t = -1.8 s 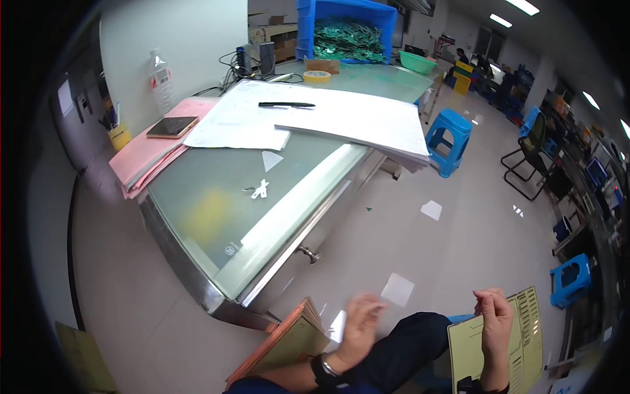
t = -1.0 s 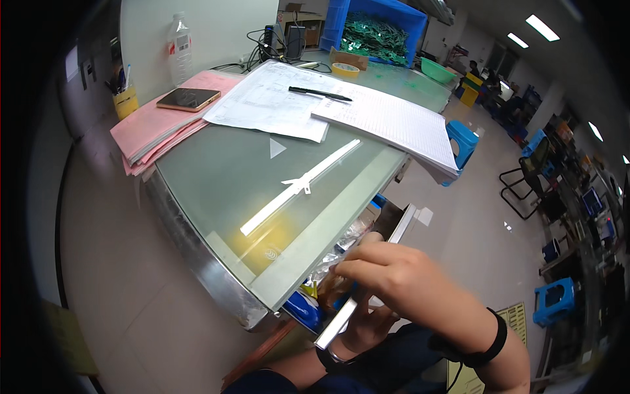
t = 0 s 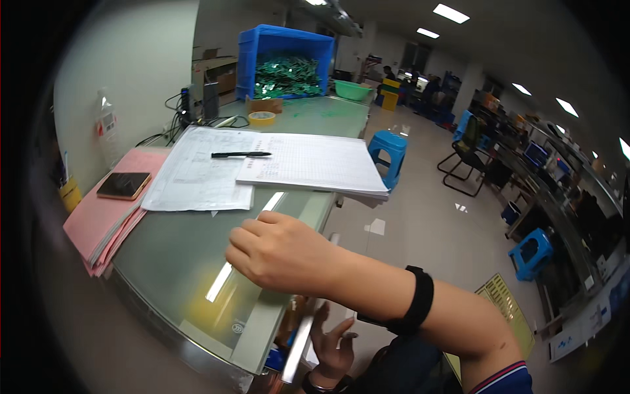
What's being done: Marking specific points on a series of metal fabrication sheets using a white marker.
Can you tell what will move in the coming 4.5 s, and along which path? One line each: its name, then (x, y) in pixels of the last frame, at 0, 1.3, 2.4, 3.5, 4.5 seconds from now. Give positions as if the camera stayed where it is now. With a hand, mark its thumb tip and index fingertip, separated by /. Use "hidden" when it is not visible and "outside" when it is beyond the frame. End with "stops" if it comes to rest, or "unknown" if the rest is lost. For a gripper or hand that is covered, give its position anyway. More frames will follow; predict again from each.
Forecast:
white-handled craft knife: hidden hidden (456, 365) (464, 393) outside
metal desk drawer with knob: (308, 317) (290, 332) (372, 296) stops
small metal knife blade: hidden (226, 255) (469, 371) outside outside
left hand: (347, 332)/(347, 318) (311, 342)/(305, 325) (463, 370)/(460, 370) outside outside
right hand: (246, 259)/(251, 257) (241, 263)/(240, 256) (468, 377)/(475, 361) outside outside

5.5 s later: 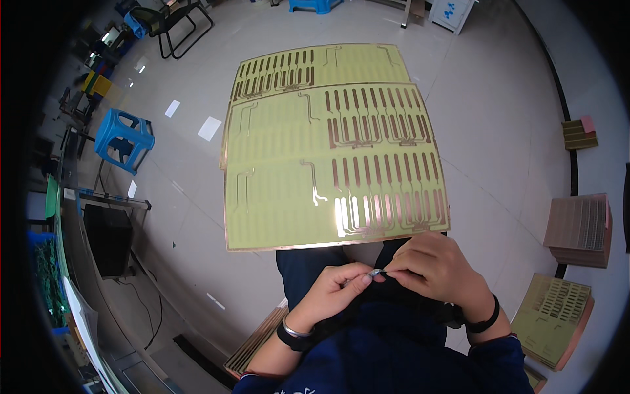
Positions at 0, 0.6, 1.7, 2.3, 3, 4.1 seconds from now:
white-handled craft knife: (361, 278) (360, 285) (376, 295) (378, 289) (378, 291) (371, 275)
left hand: (371, 277)/(380, 276) (371, 287)/(379, 285) (383, 287)/(395, 302) (380, 278)/(391, 301) (367, 289)/(375, 310) (371, 273)/(378, 290)
right hand: (390, 274)/(397, 271) (386, 287)/(388, 279) (390, 279)/(379, 278) (386, 278)/(372, 285) (384, 281)/(366, 297) (383, 255)/(357, 267)

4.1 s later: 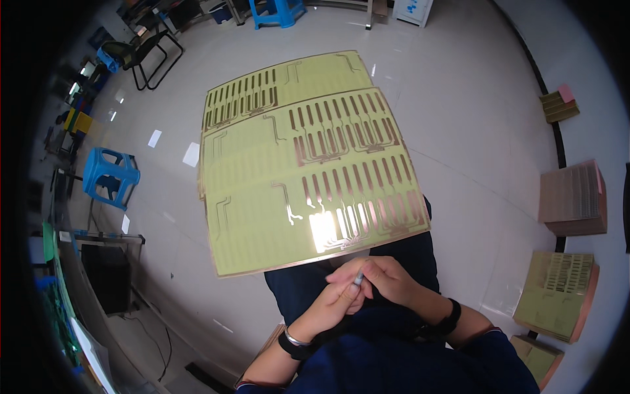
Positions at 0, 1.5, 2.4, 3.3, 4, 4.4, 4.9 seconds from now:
white-handled craft knife: (355, 285) (492, 232) (494, 250) hidden hidden (503, 210) (335, 280)
yellow-green sheet with copper traces: (303, 175) (347, 198) (343, 201) (369, 233) (344, 182) (342, 179) (336, 170)
left hand: (355, 283)/(366, 297) (249, 256)/(265, 265) (237, 242)/(245, 245) (232, 242)/(222, 232) (250, 243)/(256, 223) (252, 236)/(256, 222) (255, 226)/(258, 212)
right hand: (364, 264)/(342, 278) (474, 208)/(463, 211) (479, 217)/(468, 213) (516, 166)/(507, 143) (480, 177)/(469, 163) (491, 184)/(487, 169) (314, 282)/(305, 276)

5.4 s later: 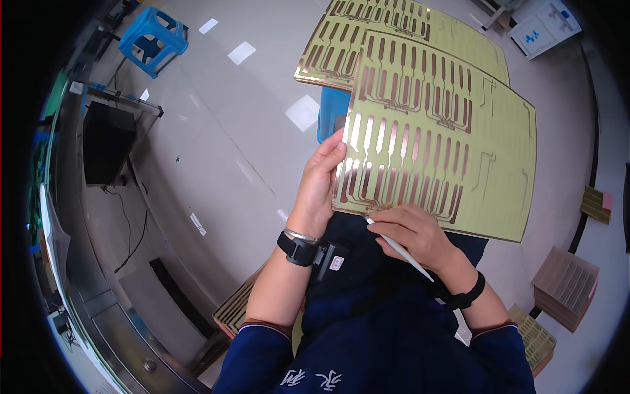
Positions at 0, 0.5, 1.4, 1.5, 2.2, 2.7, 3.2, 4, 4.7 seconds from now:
white-handled craft knife: (400, 249) (399, 251) (388, 241) (387, 241) (383, 242) (386, 242) (386, 241) (382, 242) (381, 259)
right hand: (382, 237)/(376, 228) (380, 235)/(374, 227) (370, 221)/(366, 214) (370, 221)/(365, 214) (366, 221)/(365, 213) (369, 220)/(367, 216) (367, 221)/(366, 214) (365, 221)/(362, 213) (360, 237)/(357, 231)

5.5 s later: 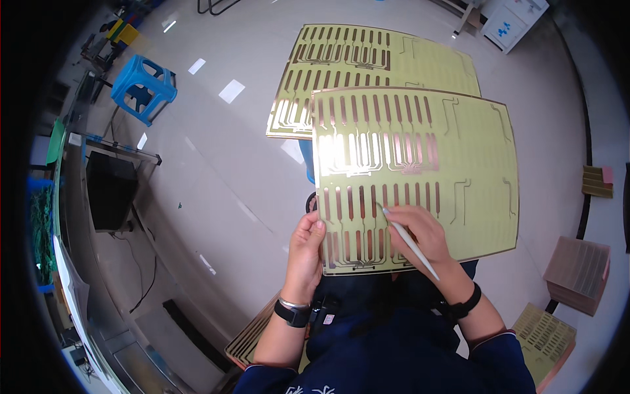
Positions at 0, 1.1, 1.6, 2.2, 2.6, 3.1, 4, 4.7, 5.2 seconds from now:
white-handled craft knife: (409, 242) (405, 239) (407, 240) (447, 249) (455, 254) (516, 266) (446, 303) (407, 262) (406, 263)
yellow-green sheet with copper traces: (421, 178) (421, 179) (421, 181) (411, 201) (417, 200) (366, 168) (368, 163) stops
left hand: (321, 219)/(328, 212) (320, 221)/(327, 214) (320, 224)/(326, 215) (302, 237)/(309, 229) (302, 240)/(309, 232) (241, 203)/(250, 202) (395, 304)/(393, 298) (368, 263)/(377, 243) (367, 263)/(376, 244)
right hand: (392, 228)/(391, 215) (388, 225)/(387, 213) (389, 226)/(387, 216) (431, 234)/(434, 225) (442, 240)/(445, 232) (511, 246)/(513, 240) (423, 306)/(422, 298) (390, 247)/(391, 242) (388, 245)/(391, 241)

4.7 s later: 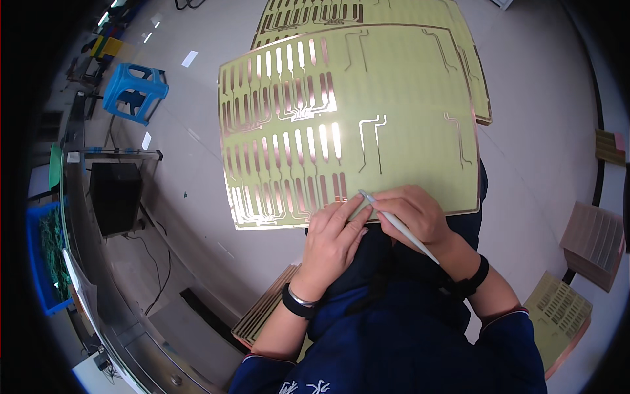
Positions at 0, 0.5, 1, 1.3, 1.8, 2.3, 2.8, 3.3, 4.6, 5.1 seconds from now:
white-handled craft knife: (402, 228) (401, 228) (452, 232) (465, 233) (453, 225) (454, 226) (431, 219) (432, 218) (444, 243) (441, 245)
left hand: (362, 230)/(368, 207) (361, 231)/(367, 208) (377, 227)/(392, 204) (360, 230)/(378, 205) (410, 229)/(426, 207) (407, 229)/(423, 205) (389, 221)/(402, 198) (390, 222)/(402, 199) (390, 248)/(406, 228) (391, 247)/(408, 226)
right hand: (383, 211)/(381, 205) (381, 209)/(380, 204) (428, 216)/(430, 207) (445, 215)/(450, 204) (435, 205)/(440, 198) (432, 208)/(439, 199) (410, 201)/(414, 190) (411, 199)/(415, 190) (425, 228)/(429, 223) (420, 227)/(428, 225)

